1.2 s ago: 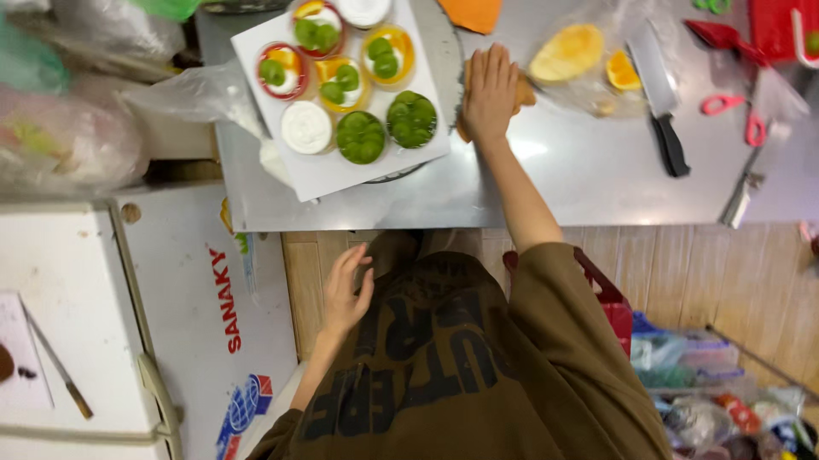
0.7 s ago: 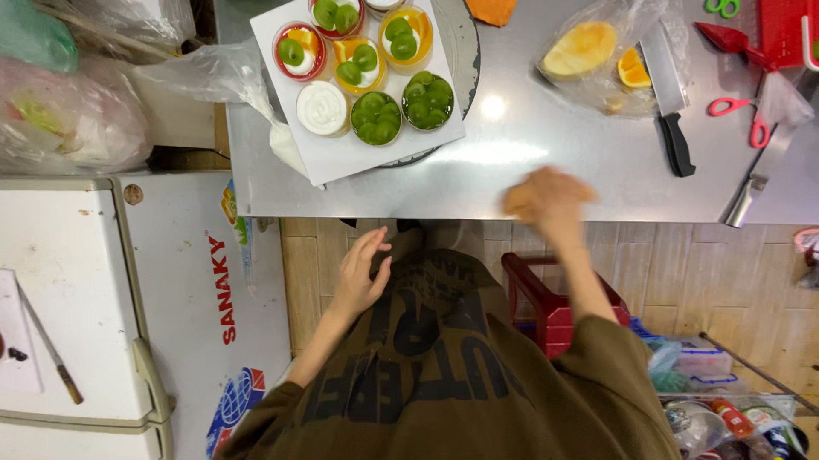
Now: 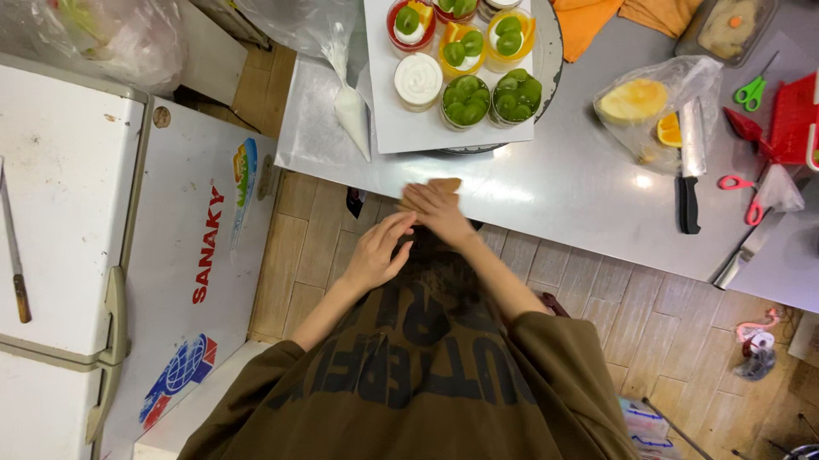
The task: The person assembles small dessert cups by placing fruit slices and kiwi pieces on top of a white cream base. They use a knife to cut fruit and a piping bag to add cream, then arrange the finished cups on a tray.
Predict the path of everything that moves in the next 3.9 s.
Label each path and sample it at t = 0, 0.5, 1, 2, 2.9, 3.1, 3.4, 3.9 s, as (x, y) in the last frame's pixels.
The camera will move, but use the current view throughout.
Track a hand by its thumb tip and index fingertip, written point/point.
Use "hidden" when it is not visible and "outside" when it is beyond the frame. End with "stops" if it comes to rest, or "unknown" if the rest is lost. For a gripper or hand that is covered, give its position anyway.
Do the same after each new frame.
brown wiping cloth: (434, 193) (620, 257) (625, 28) (614, 3) stops
left hand: (410, 243)/(413, 216) (453, 237)/(474, 215) (491, 217)/(504, 185) (583, 96)/(586, 66) (594, 90)/(562, 41) (586, 177)/(596, 108) (532, 237)/(544, 174) (485, 263)/(507, 228)
right hand: (420, 217)/(403, 200) (628, 267)/(634, 236) (622, 30)/outside (577, 178)/(582, 156) (551, 224)/(557, 197) (555, 216)/(574, 193) (565, 230)/(600, 223) (511, 310)/(540, 332)

